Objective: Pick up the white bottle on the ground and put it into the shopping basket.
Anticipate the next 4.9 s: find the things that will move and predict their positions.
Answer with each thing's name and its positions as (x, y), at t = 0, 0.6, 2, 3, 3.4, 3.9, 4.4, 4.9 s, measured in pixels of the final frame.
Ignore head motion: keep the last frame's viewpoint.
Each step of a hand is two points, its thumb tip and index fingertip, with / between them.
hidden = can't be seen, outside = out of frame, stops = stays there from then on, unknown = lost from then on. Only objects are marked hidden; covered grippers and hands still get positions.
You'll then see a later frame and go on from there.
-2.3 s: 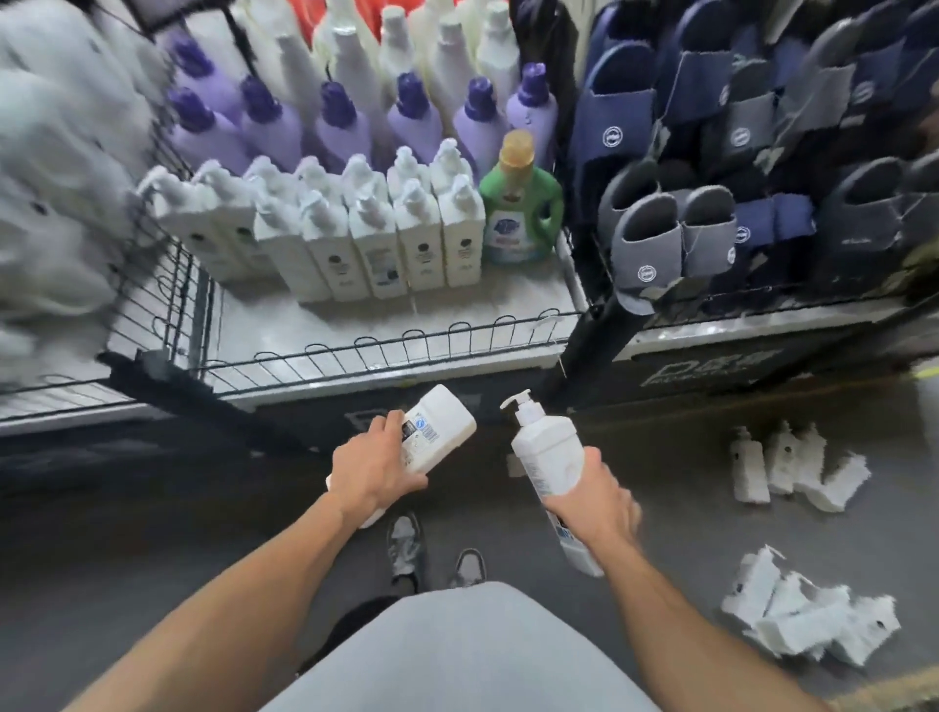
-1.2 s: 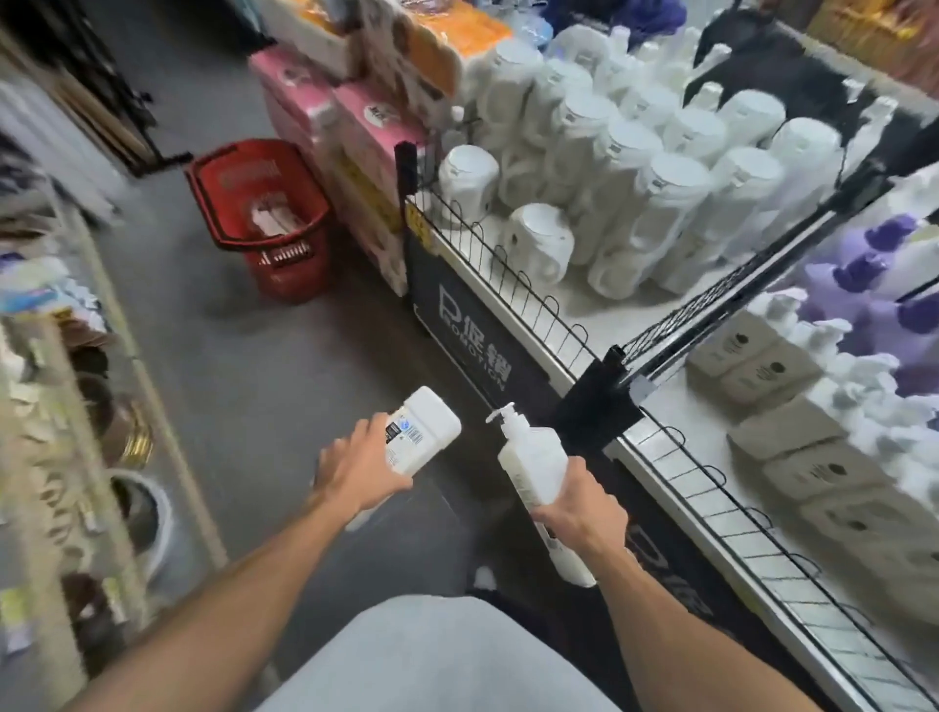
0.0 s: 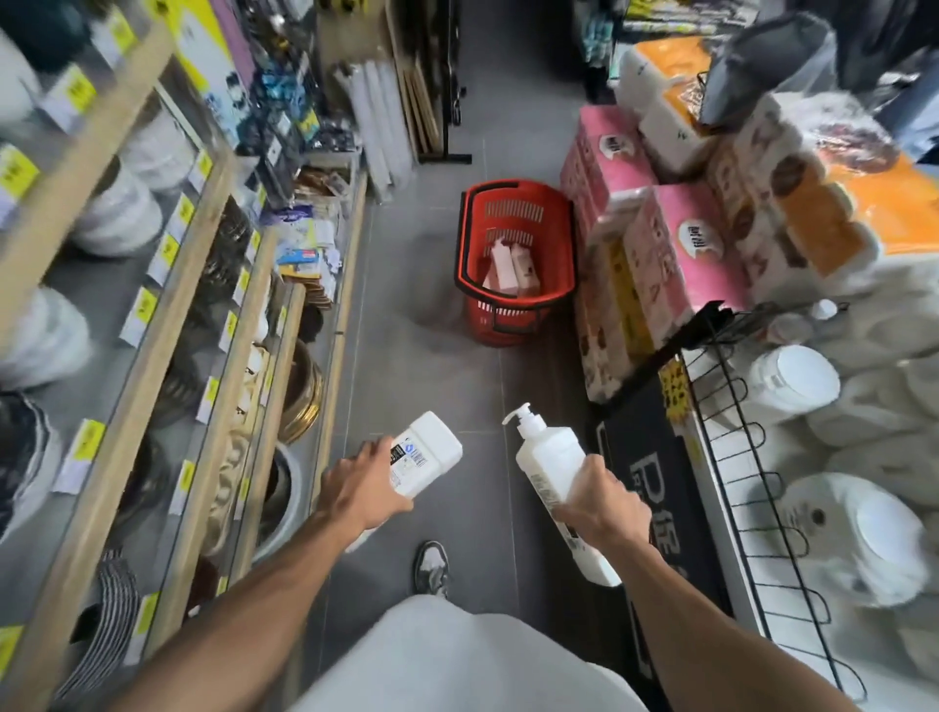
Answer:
white pump bottle: (399, 473) (377, 337) (411, 155) (469, 133) (503, 123) (517, 169) (514, 214) (492, 245)
white pump bottle: (566, 496) (523, 380) (493, 231) (518, 220) (515, 217) (514, 243) (503, 276) (496, 299)
left hand: (415, 503)/(389, 443) (385, 357)/(369, 311) (409, 167)/(413, 145) (463, 138)/(477, 129) (495, 127)/(519, 124) (507, 173)/(535, 177) (504, 215)/(529, 221) (486, 241)/(503, 254)
right hand: (558, 508)/(586, 477) (508, 372)/(538, 352) (474, 196)/(507, 197) (510, 174)/(536, 188) (518, 169)/(533, 189) (520, 204)/(531, 222) (512, 243)/(518, 263) (505, 270)/(508, 289)

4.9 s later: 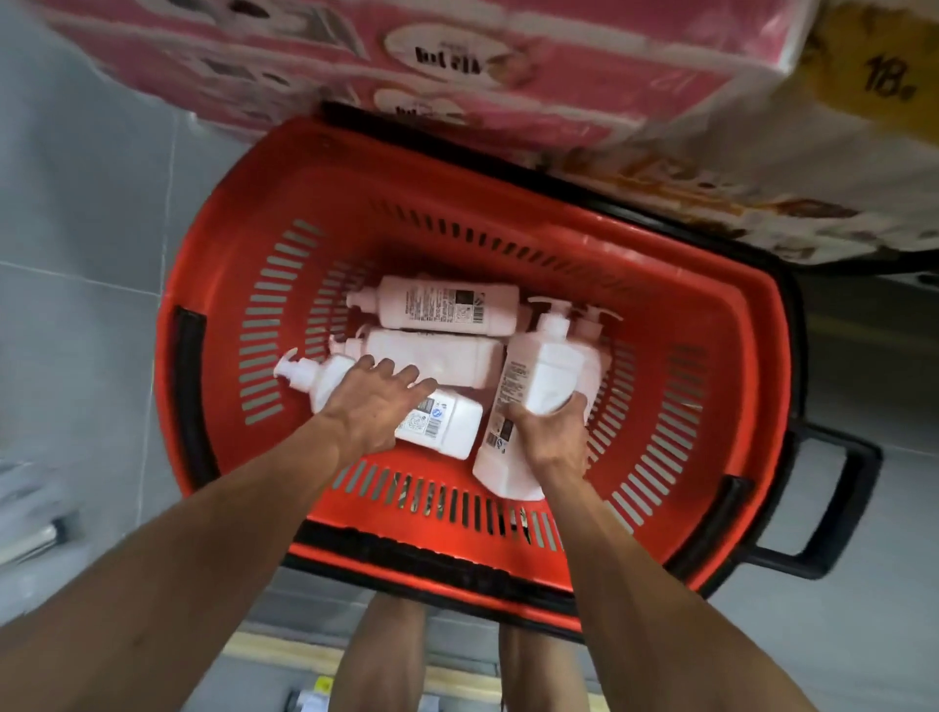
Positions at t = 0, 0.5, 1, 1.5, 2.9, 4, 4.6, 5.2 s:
white pump bottle: (393, 407) (402, 411) (418, 421) (418, 421) hidden hidden hidden hidden
white pump bottle: (531, 408) (526, 394) (521, 392) (521, 392) (521, 392) hidden hidden hidden
left hand: (384, 430)/(426, 379) (388, 418)/(422, 393) (439, 391)/(463, 335) (543, 574)/(566, 414) unknown
right hand: (505, 402)/(559, 404) (499, 392)/(551, 393) (523, 404)/(560, 354) (739, 642)/(817, 506) unknown

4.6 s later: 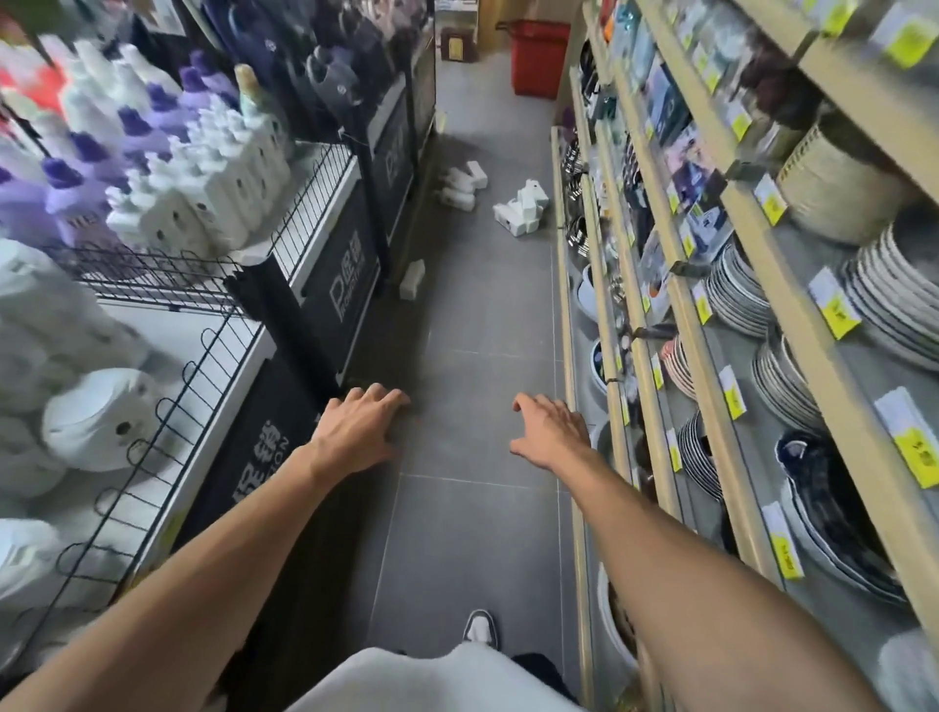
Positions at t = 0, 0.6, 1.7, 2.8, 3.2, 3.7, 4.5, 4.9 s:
left hand: (397, 447)/(408, 393) (405, 326)/(416, 292) (427, 192)/(433, 168) (425, 129)/(429, 115) (431, 118)/(431, 106) (426, 123)/(425, 114) (433, 199)/(429, 194) (424, 258)/(411, 256)
right hand: (512, 440)/(519, 405) (492, 319)/(500, 299) (513, 180)/(519, 165) (493, 121)/(499, 113) (492, 109)/(495, 102) (479, 110)/(482, 105) (464, 179)/(466, 176) (456, 229)/(457, 223)

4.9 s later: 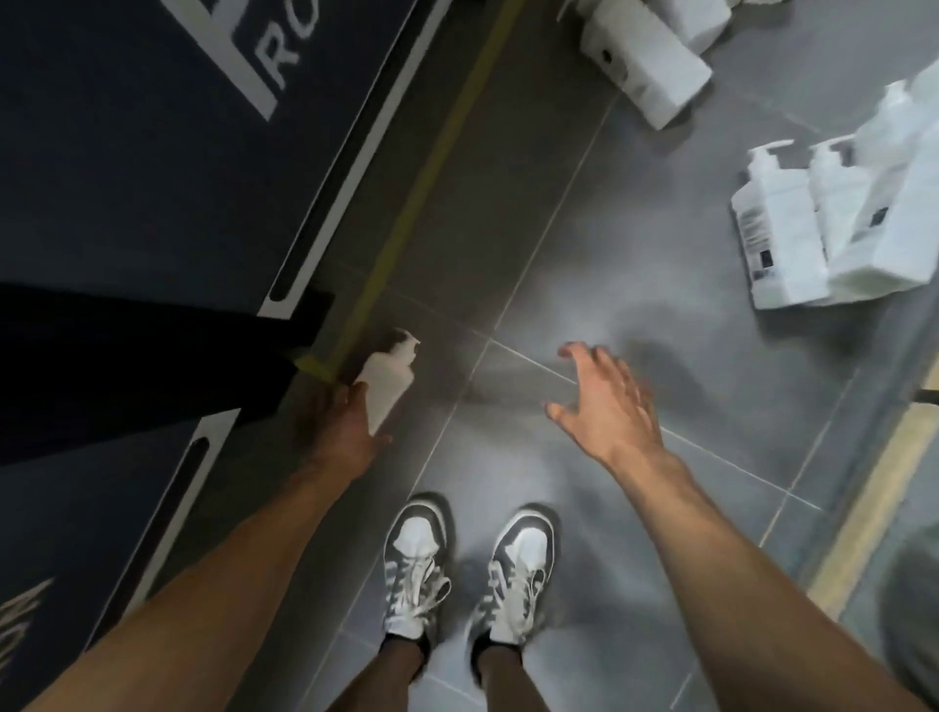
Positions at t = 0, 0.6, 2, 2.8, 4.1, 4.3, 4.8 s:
white pump bottle: (370, 396) (359, 406) (564, 185) (600, 179) (651, 82) outside hidden
white pump bottle: (895, 220) (895, 220) (895, 220) (895, 220) outside outside hidden
left hand: (390, 435)/(359, 387) (394, 428)/(360, 394) (731, 136)/(710, 16) (731, 123)/(700, 47) outside outside unknown
right hand: (542, 403)/(560, 351) (580, 382)/(601, 340) outside outside outside outside unknown

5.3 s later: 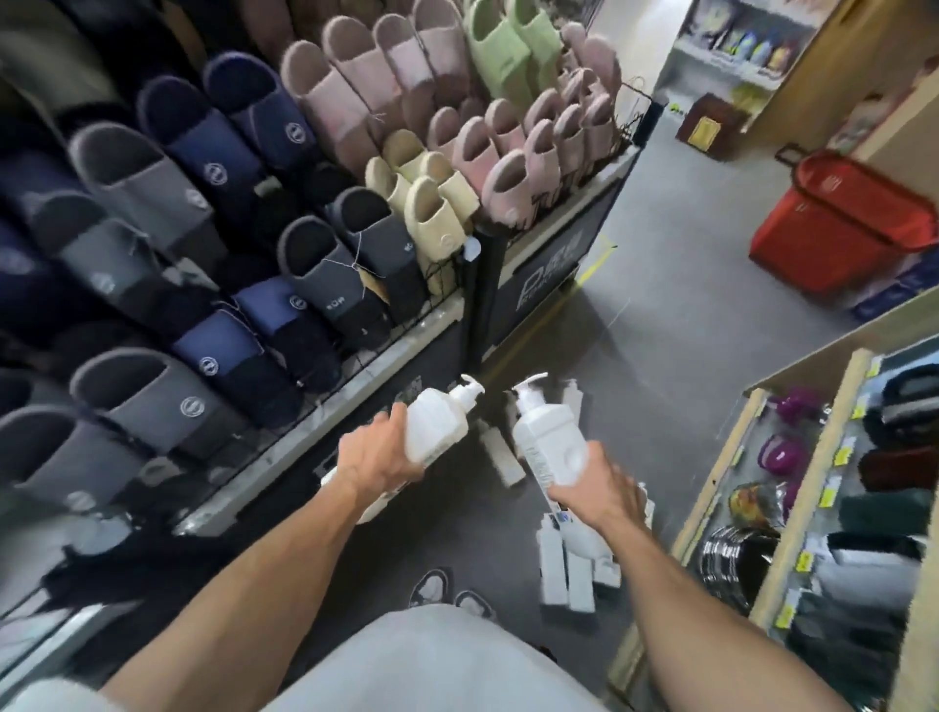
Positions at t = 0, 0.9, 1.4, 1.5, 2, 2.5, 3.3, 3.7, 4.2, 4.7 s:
white pump bottle: (403, 446) outside outside outside hidden hidden hidden hidden hidden hidden
white pump bottle: (562, 470) (212, 609) outside outside outside hidden hidden hidden hidden hidden
left hand: (422, 471)/(400, 416) outside outside outside unknown
right hand: (549, 489)/(582, 459) (220, 641)/(213, 564) outside outside outside unknown

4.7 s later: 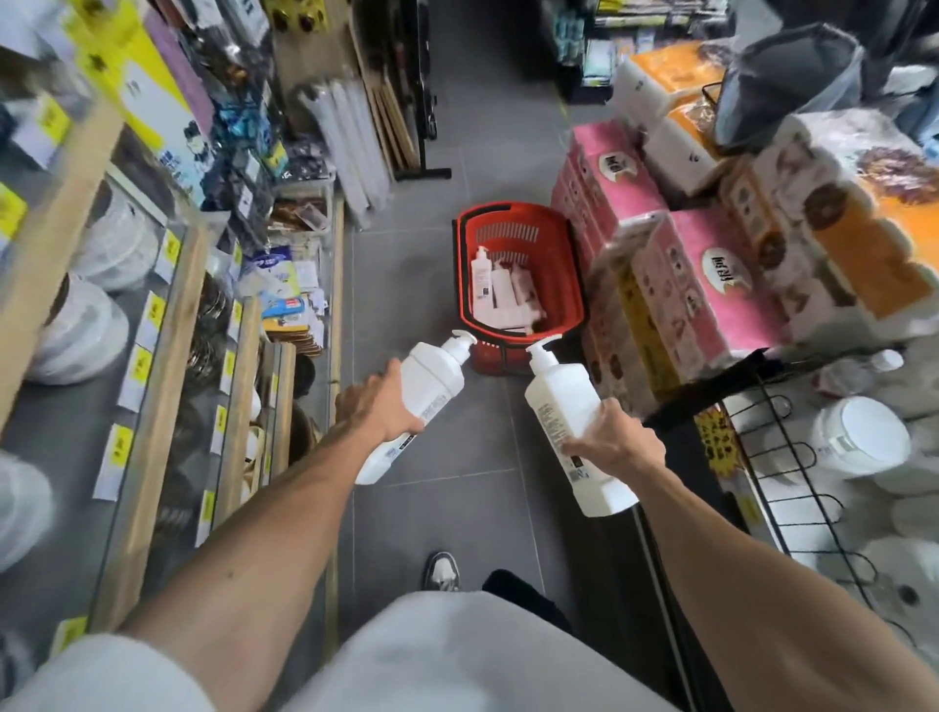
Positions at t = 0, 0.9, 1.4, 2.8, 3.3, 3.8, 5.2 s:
white pump bottle: (411, 408) (459, 245) (475, 201) (496, 251) (494, 266) (502, 276) (513, 240)
white pump bottle: (580, 432) (583, 288) (580, 249) (544, 272) (538, 278) (533, 283) (543, 245)
left hand: (421, 426)/(394, 378) (469, 263)/(443, 225) (479, 215)/(463, 187) (505, 254)/(487, 245) (504, 269)/(486, 256) (507, 283)/(492, 268) (523, 219)/(534, 206)
right hand: (562, 448)/(601, 419) (568, 292)/(598, 275) (565, 244)/(596, 236) (533, 265)/(556, 265) unknown

